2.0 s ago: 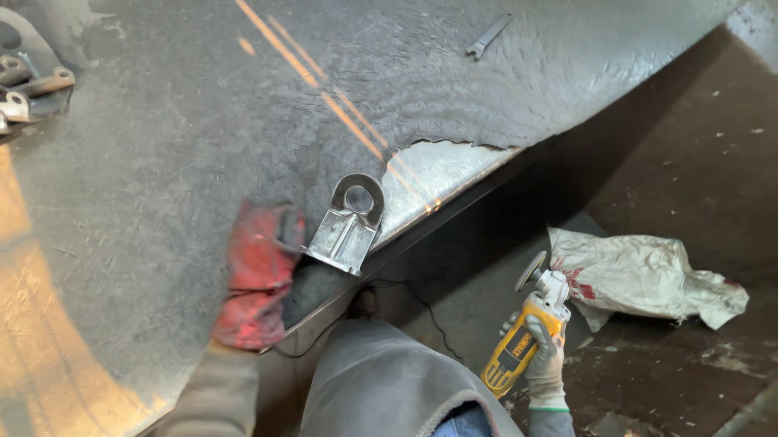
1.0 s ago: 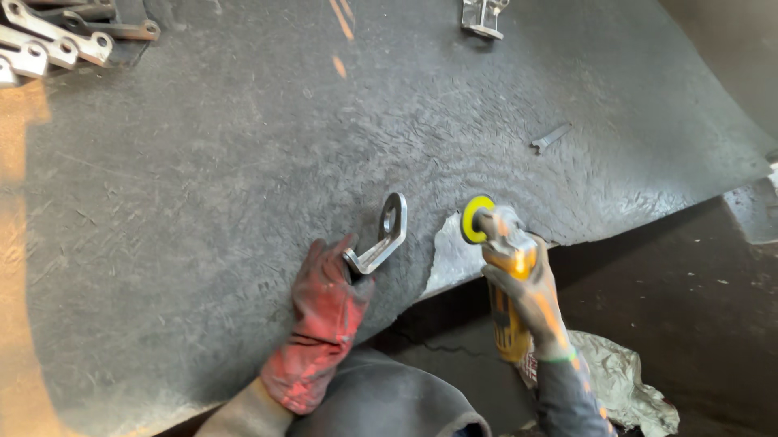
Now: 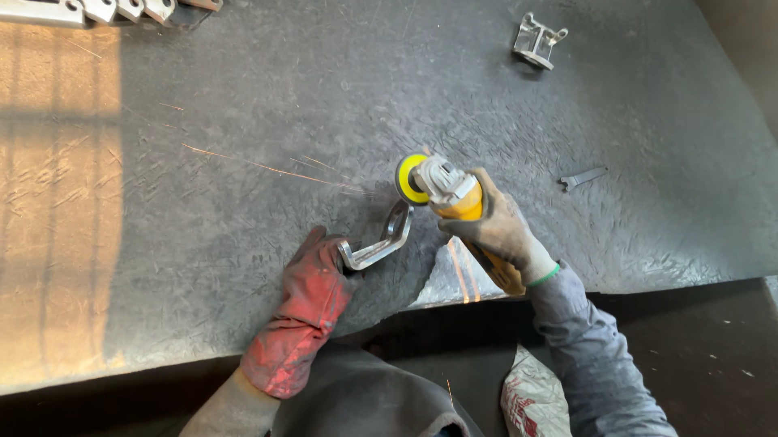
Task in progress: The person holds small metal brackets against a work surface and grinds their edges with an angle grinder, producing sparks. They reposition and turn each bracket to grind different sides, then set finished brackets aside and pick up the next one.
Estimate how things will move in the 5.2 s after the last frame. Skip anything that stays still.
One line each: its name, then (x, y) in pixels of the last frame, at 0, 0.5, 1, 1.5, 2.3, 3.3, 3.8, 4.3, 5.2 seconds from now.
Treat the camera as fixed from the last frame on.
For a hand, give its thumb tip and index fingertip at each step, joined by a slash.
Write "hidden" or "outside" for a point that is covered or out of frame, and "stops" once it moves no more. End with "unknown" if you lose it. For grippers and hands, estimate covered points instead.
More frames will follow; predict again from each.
yellow angle grinder: (462, 209) (456, 211) (456, 223) (452, 252) (456, 247) (429, 273) (434, 267) (494, 270) (418, 282)
bent metal bracket with round hole: (381, 243) (380, 245) (378, 245) (368, 253) (377, 251) (357, 255) (370, 254) (370, 249) (353, 239)
left hand: (358, 271)/(349, 245) (362, 276)/(351, 244) (334, 279)/(341, 250) (366, 280)/(353, 248) (370, 273)/(357, 247) (359, 269)/(355, 250) (356, 272)/(351, 253) (336, 271)/(336, 248) (348, 264)/(337, 235)
right hand: (442, 224)/(454, 179) (440, 230)/(454, 182) (440, 250)/(452, 198) (436, 277)/(452, 227) (437, 270)/(464, 223) (415, 300)/(432, 248) (427, 286)/(446, 239) (471, 289)/(492, 241) (404, 322)/(403, 255)

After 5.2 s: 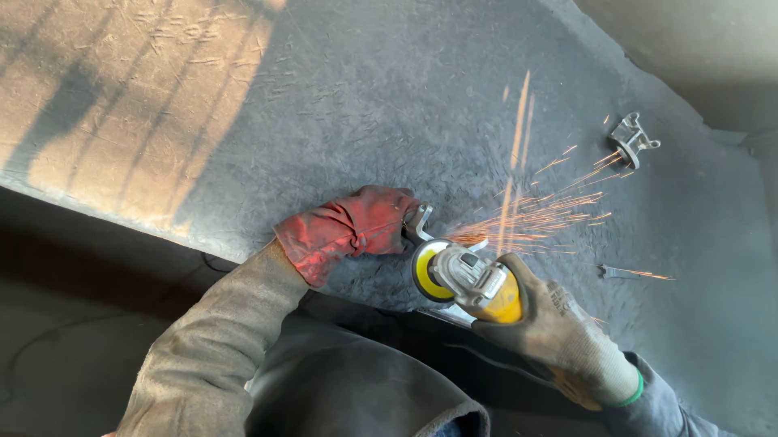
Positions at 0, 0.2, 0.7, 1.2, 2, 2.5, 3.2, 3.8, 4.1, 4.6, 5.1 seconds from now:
yellow angle grinder: (494, 295) (491, 287) (494, 283) (485, 281) (485, 284) (483, 286) (492, 287) (547, 384) (536, 435) outside (518, 403)
bent metal bracket with round hole: (424, 228) (420, 223) (420, 223) (421, 218) (421, 221) (423, 222) (425, 222) (448, 210) (445, 198) (469, 235) (486, 248)
left hand: (412, 247)/(413, 217) (409, 244)/(411, 221) (406, 240)/(413, 218) (413, 241)/(414, 215) (411, 239)/(418, 213) (410, 239)/(414, 225) (414, 249)/(412, 226) (408, 229)/(432, 209) (413, 243)/(424, 227) (470, 231)/(475, 189) (473, 270)/(454, 236)
right hand: (469, 324)/(485, 265) (472, 322)/(462, 269) (476, 318)/(487, 258) (459, 313)/(464, 263) (463, 317)/(470, 254) (461, 316)/(470, 259) (471, 319)/(483, 256) (543, 371)/(550, 349) (548, 428)/(538, 396) outside/(526, 411) (517, 405)/(523, 376)

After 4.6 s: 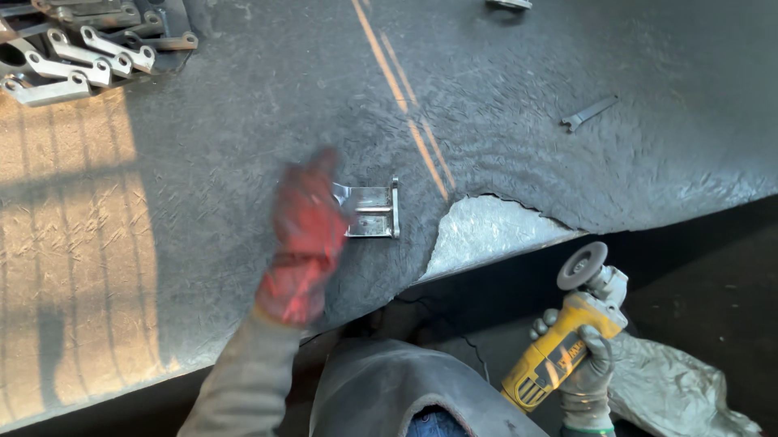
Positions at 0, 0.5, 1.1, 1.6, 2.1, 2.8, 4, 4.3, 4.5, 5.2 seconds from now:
yellow angle grinder: (569, 340) (531, 309) (463, 293) (458, 285) (453, 276) (456, 268) (401, 217) (400, 219) (409, 205) (408, 219)
bent metal bracket with round hole: (363, 210) (366, 216) (369, 234) (370, 230) (369, 222) (353, 226) (326, 255) (328, 246) (329, 245) (335, 237)
left hand: (360, 207)/(339, 172) (360, 244)/(336, 226) (354, 253)/(337, 243) (354, 253)/(339, 244) (353, 248)/(332, 250) (325, 241)/(313, 244) (294, 215)/(279, 220) (294, 210)/(277, 215) (295, 202)/(280, 207) (302, 182)/(285, 187)
right hand: (589, 333)/(563, 305) (525, 313)/(526, 281) (436, 317)/(463, 264) (437, 307)/(461, 264) (429, 293)/(455, 248) (433, 287)/(455, 245) (393, 241)/(400, 192) (391, 238)/(400, 190) (400, 228)/(410, 181) (405, 235)/(407, 192)

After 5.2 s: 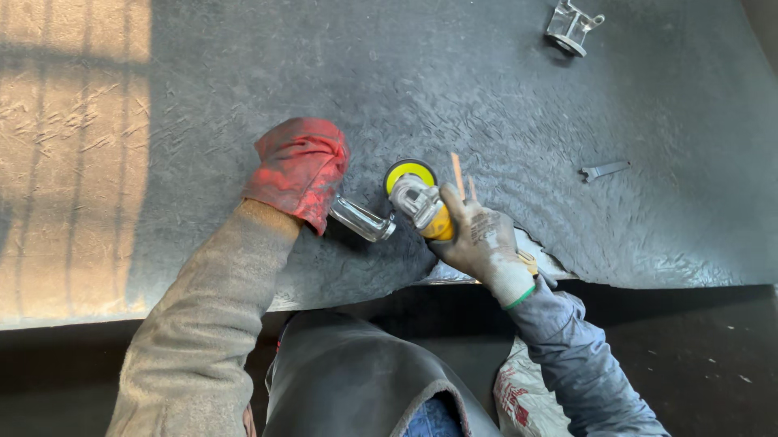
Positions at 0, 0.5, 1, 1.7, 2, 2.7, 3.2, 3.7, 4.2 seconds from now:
yellow angle grinder: (435, 220) (430, 227) (436, 227) (504, 407) outside (436, 391) (443, 387) (479, 386) (470, 388)
bent metal bracket with round hole: (356, 216) (361, 213) (354, 216) (356, 217) (416, 269) (428, 285) stops
left hand: (343, 149)/(319, 148) (352, 144)/(328, 142) (347, 155)/(323, 151) (367, 178)/(346, 166) (442, 236)/(424, 217) (463, 253)/(436, 239) stops
right hand: (428, 235)/(443, 192) (429, 243)/(434, 194) (434, 237)/(442, 194) (528, 407)/(509, 379) outside/(513, 436) (444, 387)/(449, 362) (447, 378)/(454, 352) (455, 386)/(482, 360) (447, 397)/(467, 370)

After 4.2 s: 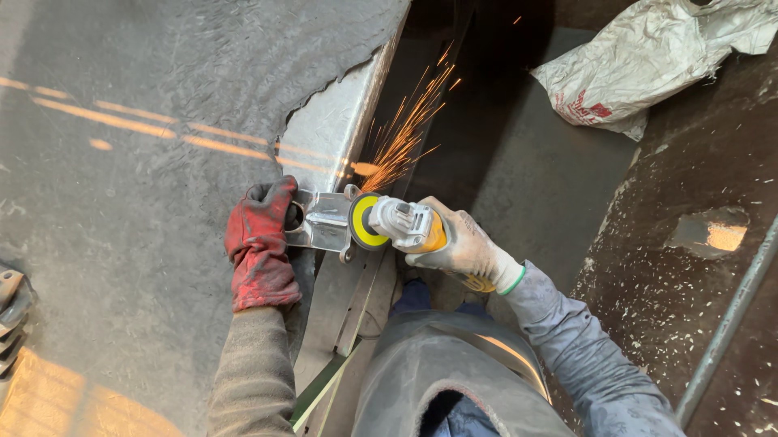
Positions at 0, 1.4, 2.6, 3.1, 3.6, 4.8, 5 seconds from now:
yellow angle grinder: (421, 231) (474, 267) (276, 307) (298, 290) (338, 258) (274, 309) (277, 292)
bent metal bracket with round hole: (320, 220) (264, 214) (240, 304) (253, 294) (262, 289) (263, 268) (265, 275)
left hand: (292, 181)/(284, 195) (237, 186)/(228, 191) (236, 337)/(227, 328) (249, 329)/(239, 321) (259, 329)/(240, 314) (285, 314)/(244, 291) (287, 315)/(251, 290)
right hand: (409, 264)/(408, 223) (453, 283)/(461, 247) (294, 348)/(264, 294) (313, 331)/(287, 282) (347, 300)/(334, 259) (289, 339)/(259, 290) (292, 328)/(261, 274)

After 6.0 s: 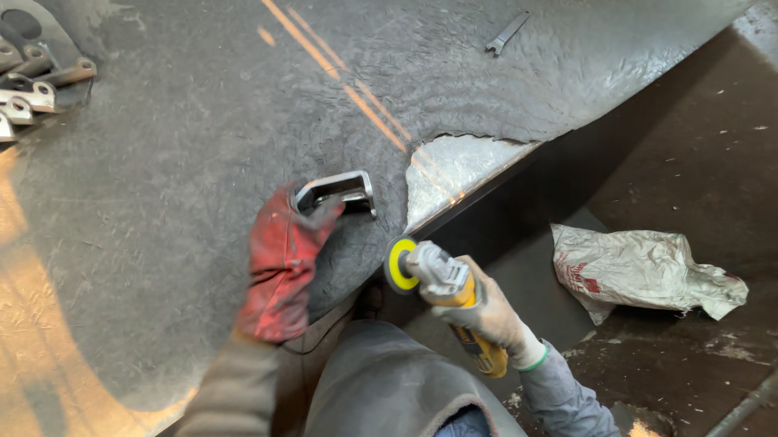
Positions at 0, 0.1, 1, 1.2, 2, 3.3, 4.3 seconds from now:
yellow angle grinder: (455, 294) (459, 292) (440, 279) (431, 286) (426, 288) (427, 278) (397, 262)
bent metal bracket with round hole: (337, 192) (337, 193) (351, 216) (354, 216) (356, 220) (353, 206) (360, 191)
left hand: (333, 215)/(319, 194) (333, 208)/(317, 190) (332, 209)/(310, 200) (332, 209)/(310, 199) (333, 206)/(311, 194) (339, 192)/(316, 180) (350, 148)/(327, 136)
right hand: (436, 316)/(437, 272) (445, 304)/(445, 267) (421, 306)/(423, 259) (412, 310)/(424, 260) (413, 320)/(411, 277) (407, 304)/(416, 262) (382, 281)/(401, 237)

